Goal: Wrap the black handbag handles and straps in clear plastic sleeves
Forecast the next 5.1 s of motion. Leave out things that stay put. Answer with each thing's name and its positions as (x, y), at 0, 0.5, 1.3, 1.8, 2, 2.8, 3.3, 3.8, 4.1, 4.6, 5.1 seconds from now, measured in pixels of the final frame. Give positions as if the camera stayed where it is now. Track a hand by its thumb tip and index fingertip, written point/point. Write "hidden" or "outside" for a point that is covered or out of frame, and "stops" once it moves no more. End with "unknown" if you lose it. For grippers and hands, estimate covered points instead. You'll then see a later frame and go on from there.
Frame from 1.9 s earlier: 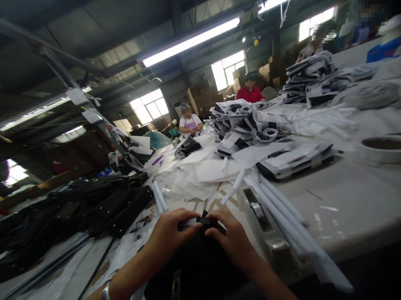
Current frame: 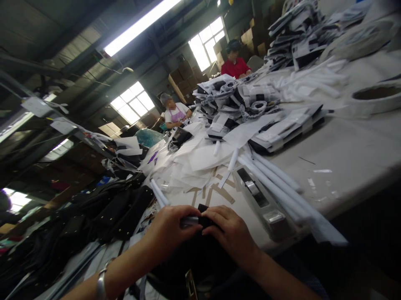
black handbag: (191, 262) (194, 262) (201, 269) (200, 272) (200, 273) (201, 271) (200, 275) (200, 278) (207, 277) (205, 277) (203, 278)
clear plastic sleeve: (190, 222) (194, 219) (197, 230) (200, 236) (199, 236) (192, 238) (189, 242) (186, 237) (163, 280) (157, 299) hidden
left hand: (198, 226)/(201, 217) (203, 226)/(204, 218) (209, 239)/(208, 229) (209, 241)/(208, 233) (209, 243)/(208, 232) (203, 243)/(202, 233) (201, 246)/(200, 236) (204, 238)/(194, 239) (211, 245)/(203, 245) (206, 247)/(205, 241) (206, 248)/(208, 237)
right hand: (202, 228)/(201, 216) (205, 226)/(202, 212) (212, 227)/(211, 230) (216, 231)/(215, 236) (212, 233)/(213, 235) (247, 226)/(245, 230) (238, 234)/(230, 224) (215, 245)/(211, 239) (214, 244)/(213, 239) (216, 245)/(216, 241) (218, 248)/(216, 245)

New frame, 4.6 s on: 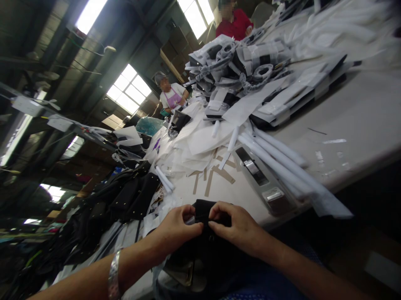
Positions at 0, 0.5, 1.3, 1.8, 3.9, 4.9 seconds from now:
black handbag: (200, 253) (199, 253) (202, 255) (189, 261) outside outside
black leather strap: hidden hidden hidden (168, 241) (93, 293) outside
clear plastic sleeve: (158, 271) hidden hidden (163, 249) (133, 249) hidden
left hand: (203, 227)/(202, 221) (203, 227)/(205, 217) (204, 232)/(206, 221) (177, 212)/(188, 211) outside outside
right hand: (212, 224)/(212, 221) (215, 226)/(212, 225) (216, 229)/(213, 227) (210, 214)/(204, 209) (176, 220)/(177, 220) outside/(4, 293)

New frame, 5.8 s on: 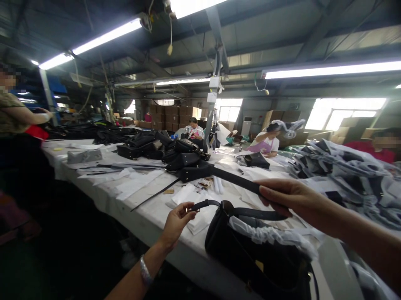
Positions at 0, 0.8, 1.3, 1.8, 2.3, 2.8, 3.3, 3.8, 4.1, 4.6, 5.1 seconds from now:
black leather strap: (241, 182) (244, 201) (248, 196) (263, 185) (283, 189) (344, 212) (278, 199) (302, 199) (297, 201) (298, 199) (314, 189)
left hand: (198, 211)/(195, 204) (224, 190)/(221, 177) (229, 190)/(228, 179) (257, 204)/(256, 197) (260, 208)/(256, 203) (256, 208)/(250, 202) (256, 209)/(249, 204) (256, 207)/(251, 203) (257, 202)/(252, 205) (254, 202)/(251, 200) (260, 206)/(255, 203)
right hand: (258, 190)/(261, 203) (254, 201)/(253, 212) (256, 198)/(252, 208) (246, 188)/(240, 184) (282, 181)/(272, 182) (283, 191)/(273, 192) (291, 193)/(271, 192) (280, 198)/(273, 196) (280, 197)/(274, 196) (284, 196)/(276, 195) (269, 197)/(262, 195)

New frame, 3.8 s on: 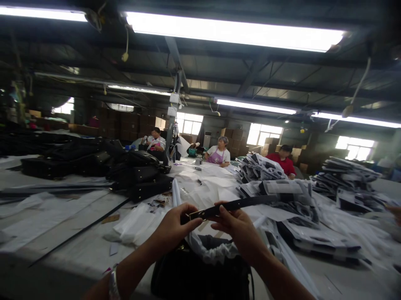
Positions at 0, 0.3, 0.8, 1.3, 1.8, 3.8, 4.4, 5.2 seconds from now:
black leather strap: (235, 204) (231, 206) (232, 205) (241, 194) (227, 192) (196, 216) (155, 223) (191, 216)
clear plastic sleeve: (212, 253) (212, 253) (212, 253) (212, 253) (212, 253) hidden (214, 259) (208, 219)
right hand: (220, 206)/(216, 205) (219, 205)/(217, 204) (221, 204)/(217, 204) (210, 207)/(207, 206) (242, 184)/(239, 181) (188, 228)/(192, 211) (196, 223)/(192, 213) (213, 233)/(212, 226)

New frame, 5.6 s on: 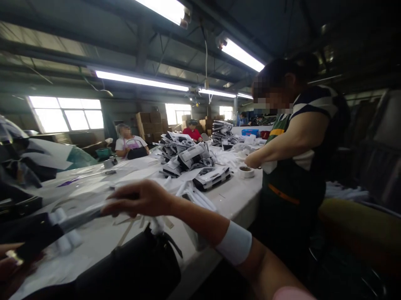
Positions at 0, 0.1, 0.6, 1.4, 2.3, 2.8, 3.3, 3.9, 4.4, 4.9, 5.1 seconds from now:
black leather strap: (53, 231) (80, 219) (87, 229) (71, 262) (79, 264) (81, 264) (83, 270) (94, 262) (95, 257) (89, 259) (94, 261)
clear plastic sleeve: (85, 213) (109, 193) (118, 192) (122, 192) (121, 193) (122, 192) (122, 192) (120, 189) (114, 193) (111, 194) (109, 196)
right hand: (103, 206)/(104, 209) (110, 169)/(108, 184) (129, 194)/(124, 199) (86, 237)/(63, 252) (81, 251)/(67, 266) (87, 251)/(80, 249) (86, 253)/(85, 267) (93, 246)/(88, 263) (88, 242)/(85, 241) (88, 244)/(82, 239) (98, 235)/(85, 250)

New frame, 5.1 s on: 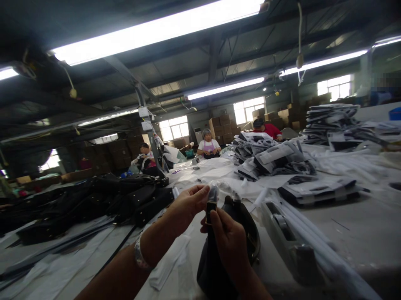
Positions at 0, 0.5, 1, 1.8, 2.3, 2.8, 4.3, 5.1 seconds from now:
black handbag: (226, 248) (226, 248) (226, 248) (226, 248) (197, 270) (176, 281) (195, 266) (195, 262)
black leather strap: (211, 228) (212, 229) (215, 228) (209, 222) (196, 267) (188, 201) (218, 184) (218, 233)
clear plastic sleeve: (219, 187) (219, 186) (222, 186) (216, 185) (209, 197) stops
left hand: (210, 187)/(211, 194) (212, 187)/(213, 193) (219, 197)/(219, 195) (212, 215)/(210, 204) (206, 271)/(205, 263) (199, 237)/(204, 230) (220, 247)/(221, 227) (219, 260)/(211, 236)
right hand: (212, 212)/(204, 218) (211, 210)/(207, 222) (214, 204)/(206, 216) (211, 224)/(212, 206) (208, 243)/(194, 238) (192, 200)/(197, 209) (207, 156)/(215, 169) (218, 216)/(228, 219)

